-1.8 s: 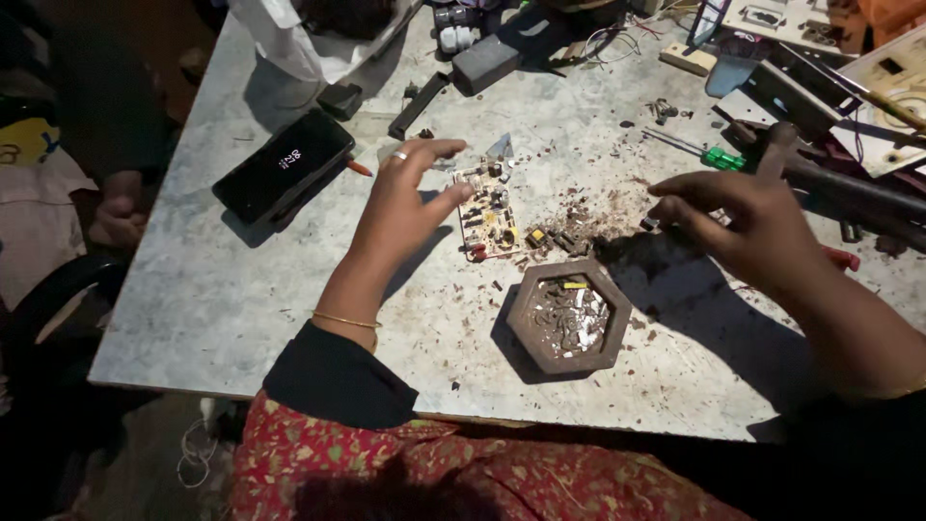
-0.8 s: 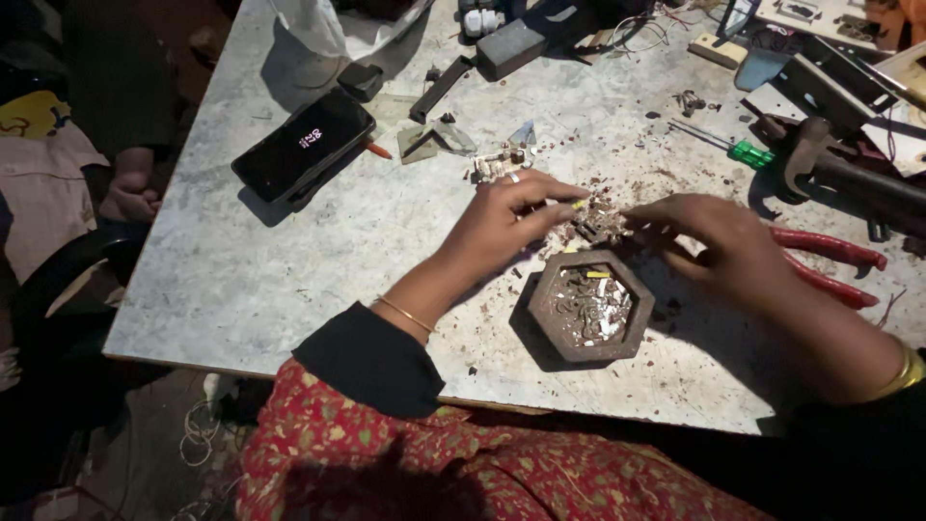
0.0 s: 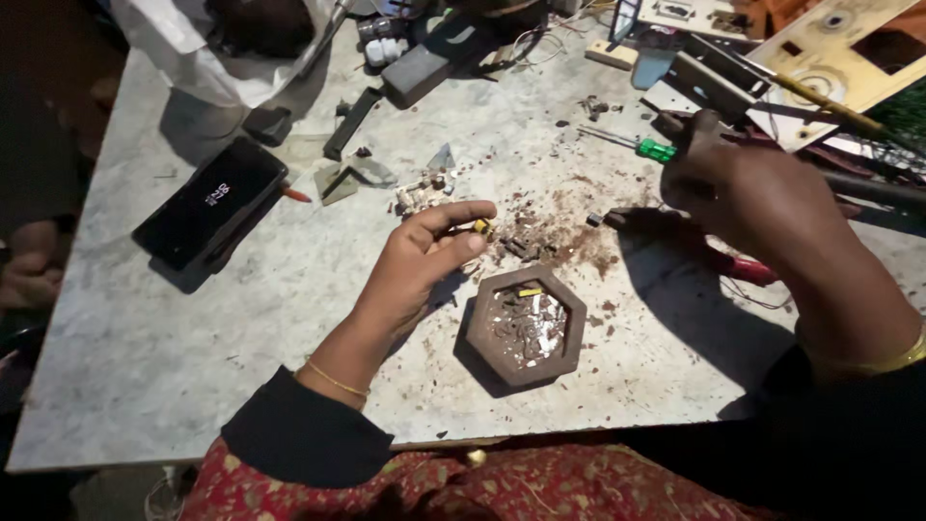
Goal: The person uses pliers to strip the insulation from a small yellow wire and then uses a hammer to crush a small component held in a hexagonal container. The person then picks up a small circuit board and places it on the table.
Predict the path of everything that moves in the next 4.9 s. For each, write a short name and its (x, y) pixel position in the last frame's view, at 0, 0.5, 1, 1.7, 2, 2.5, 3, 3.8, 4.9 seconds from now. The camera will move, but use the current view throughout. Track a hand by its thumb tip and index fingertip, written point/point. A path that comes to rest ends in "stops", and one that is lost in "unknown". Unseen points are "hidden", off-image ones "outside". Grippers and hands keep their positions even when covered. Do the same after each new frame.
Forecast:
small yellow component: (480, 227) (480, 226) (470, 217) (468, 220) (479, 225) (500, 243) (439, 197) (427, 206) (437, 226)
red-handled pliers: (694, 249) (682, 238) (612, 225) (600, 186) (584, 207) (559, 244) (483, 252) (463, 276) (483, 287)
left hand: (480, 245)/(491, 213) (472, 228)/(487, 221) (469, 234)/(473, 208) (459, 229)/(469, 216) (470, 240)/(476, 222) (489, 252)/(495, 233) (437, 216)/(441, 190) (426, 223)/(424, 200) (447, 244)/(432, 217)
right hand: (688, 208)/(676, 189) (728, 229)/(721, 230) (657, 219)/(637, 193) (611, 223)/(610, 190) (594, 250)/(574, 216) (573, 300)/(560, 250) (555, 315)/(537, 256) (549, 341)/(522, 290) (542, 362)/(526, 315)

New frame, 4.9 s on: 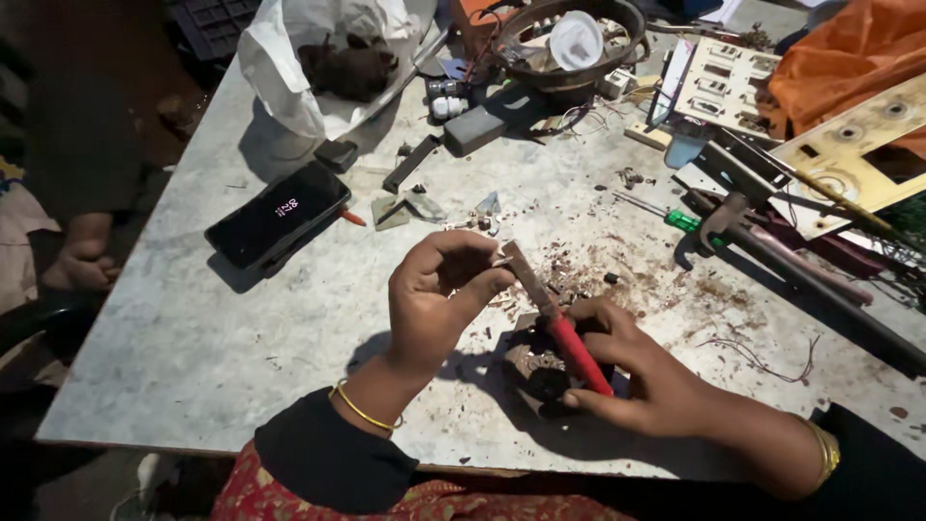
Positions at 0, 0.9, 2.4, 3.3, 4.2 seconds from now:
small yellow component: (501, 260) (531, 308) (541, 290) (537, 277) (540, 289)
red-handled pliers: (554, 318) (580, 332) (589, 311) (587, 303) (589, 315)
left hand: (505, 278)/(494, 251) (518, 330)/(510, 297) (537, 307)/(532, 283) (526, 290)/(529, 267) (533, 305)/(532, 281)
right hand: (574, 403)/(562, 355) (580, 378)/(565, 294) (601, 346)/(577, 277) (599, 343)/(576, 259) (592, 360)/(582, 268)

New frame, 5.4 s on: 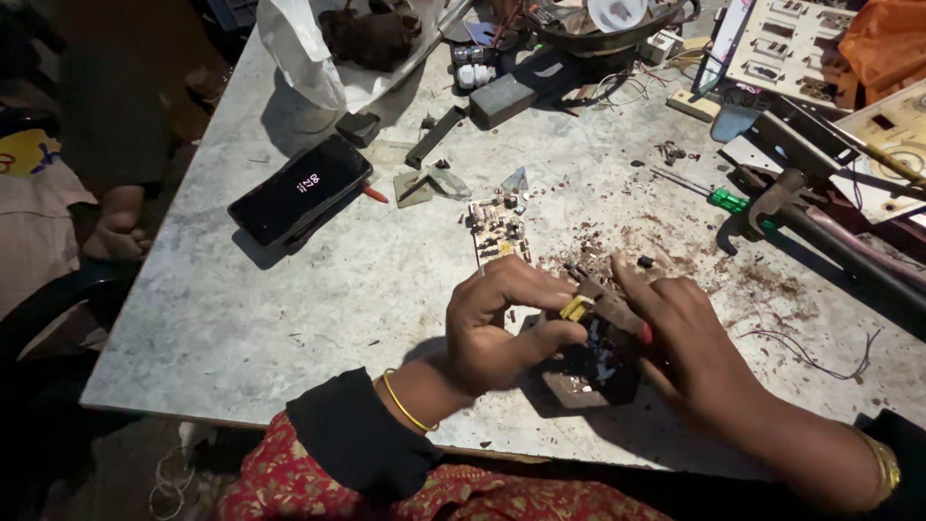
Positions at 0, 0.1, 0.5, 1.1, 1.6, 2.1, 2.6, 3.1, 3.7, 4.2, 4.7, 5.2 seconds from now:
small yellow component: (574, 308) (573, 318) (569, 333) (542, 255) (536, 241) (530, 243) (535, 235) (549, 257) (561, 263) (578, 300) (574, 297) (574, 289)
red-handled pliers: (625, 318) (627, 324) (618, 336) (601, 301) (595, 303) (591, 301) (595, 298) (590, 299) (600, 309) (630, 325) (641, 317) (625, 300)
left hand: (579, 337)/(557, 310) (575, 347)/(556, 320) (568, 354)/(551, 330) (540, 271)/(527, 258) (524, 252)/(522, 241) (516, 243)/(518, 231) (529, 250)/(524, 239) (548, 280)/(538, 249) (558, 288)/(548, 256) (572, 328)/(560, 293) (578, 329)/(560, 296) (583, 309)/(564, 289)
right hand: (640, 363)/(627, 265) (642, 364)/(627, 267) (629, 371)/(613, 271) (599, 348)/(613, 296) (589, 359)/(600, 319) (599, 365)/(593, 327) (609, 370)/(609, 342) (596, 377)/(596, 331) (600, 374)/(620, 304) (610, 362)/(617, 281) (651, 353)/(644, 278) (643, 339)/(601, 252)

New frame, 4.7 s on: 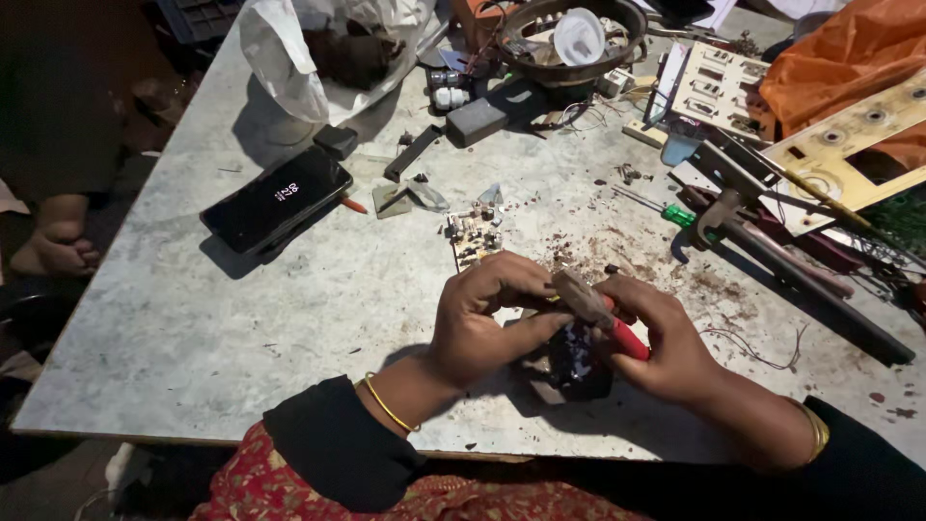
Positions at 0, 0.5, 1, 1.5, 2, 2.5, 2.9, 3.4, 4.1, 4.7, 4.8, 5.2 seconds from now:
small yellow component: (554, 297) (552, 291) (552, 290) (560, 292) (553, 281) (553, 285) (558, 285) (553, 274) (538, 267) (546, 263) (558, 268) (574, 294)
red-handled pliers: (606, 321) (593, 304) (596, 305) (605, 306) (599, 302) (605, 317) (605, 311) (600, 303) (590, 299) (630, 254) (635, 252) (622, 280)
left hand: (558, 326)/(542, 295) (560, 310)/(543, 290) (557, 308)/(540, 290) (562, 310)/(548, 291) (556, 299)/(538, 287) (558, 304)/(540, 284) (560, 306)/(542, 287) (552, 288)/(539, 269) (548, 284)/(536, 265) (543, 275)/(551, 246) (549, 281)/(554, 251) (565, 305)/(573, 282)
right hand: (616, 354)/(608, 285) (609, 341)/(571, 260) (601, 347)/(574, 266) (610, 337)/(595, 277) (610, 336)/(589, 291) (612, 358)/(606, 314) (610, 347)/(613, 280) (605, 345)/(602, 303) (589, 338)/(600, 307) (636, 284)/(643, 278) (641, 275)/(645, 261) (647, 276)/(649, 256)

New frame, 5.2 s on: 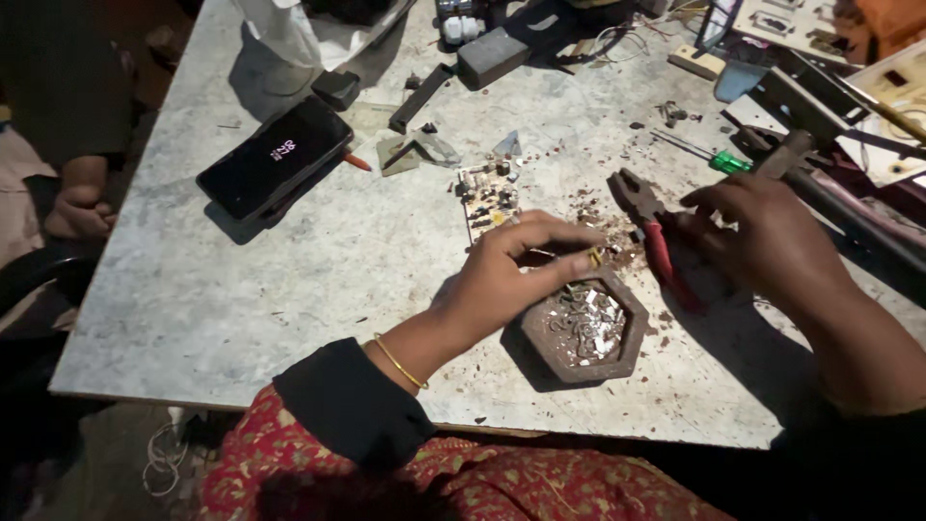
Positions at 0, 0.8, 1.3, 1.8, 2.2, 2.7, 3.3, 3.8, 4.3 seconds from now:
small yellow component: (595, 258) (583, 300) (579, 296) (604, 341) (597, 330) hidden hidden (574, 286) (577, 284)
claw hammer: (839, 210) (787, 154) (591, 398) (651, 332) (737, 298) (774, 279) (841, 245) (635, 351) (608, 369)
left hand: (584, 270)/(595, 244) (571, 309)/(577, 283) (559, 308)/(574, 268) (570, 311)/(580, 277) (587, 344)/(604, 317) (576, 311)/(595, 282) (571, 303)/(576, 284) (569, 295)/(581, 261) (563, 290)/(581, 250)
right hand: (689, 230)/(692, 207) (821, 156)/(839, 130) (716, 322)/(689, 267) (696, 318)/(696, 282) (749, 290)/(751, 247) (774, 271)/(791, 229) (840, 228)/(858, 182) (655, 335)/(647, 291) (664, 336)/(652, 295)

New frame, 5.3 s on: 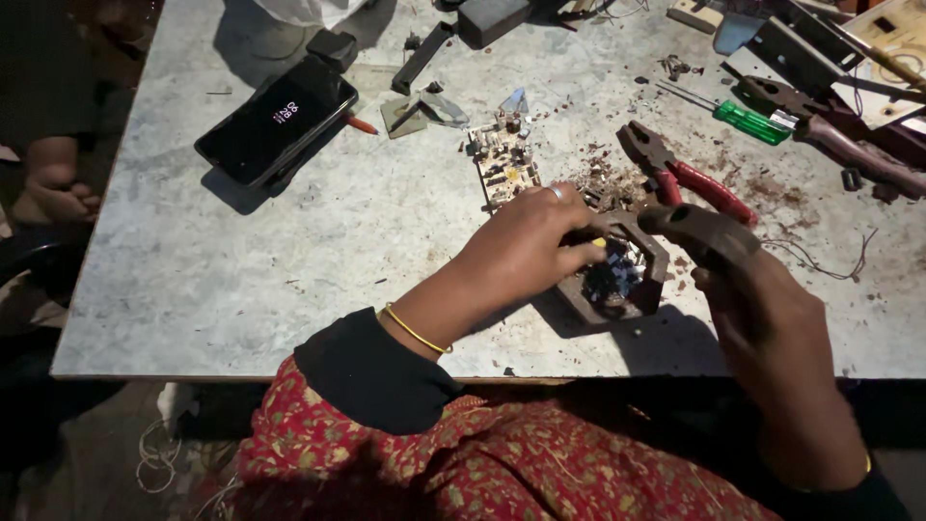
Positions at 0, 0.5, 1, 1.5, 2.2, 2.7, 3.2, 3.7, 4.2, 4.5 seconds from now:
claw hammer: (723, 258) (719, 265) (701, 274) (692, 277) (686, 279) (707, 266) (722, 255) (717, 266) (738, 246) (729, 271)
left hand: (596, 259)/(600, 228) (589, 258)/(604, 223) (585, 249)/(604, 208) (591, 251)/(602, 207) (585, 247)/(597, 185) (587, 246)/(605, 203) (588, 243)/(609, 196) (586, 242)/(604, 188) (585, 241)/(602, 194) (592, 253)/(594, 229)
right hand: (699, 280)/(699, 226) (701, 293)/(708, 250) (682, 297)/(689, 250) (665, 284)/(661, 229) (654, 288)/(645, 233) (679, 285)/(667, 236) (691, 270)/(689, 230) (686, 278)/(675, 224) (709, 270)/(711, 232) (699, 276)/(708, 245)

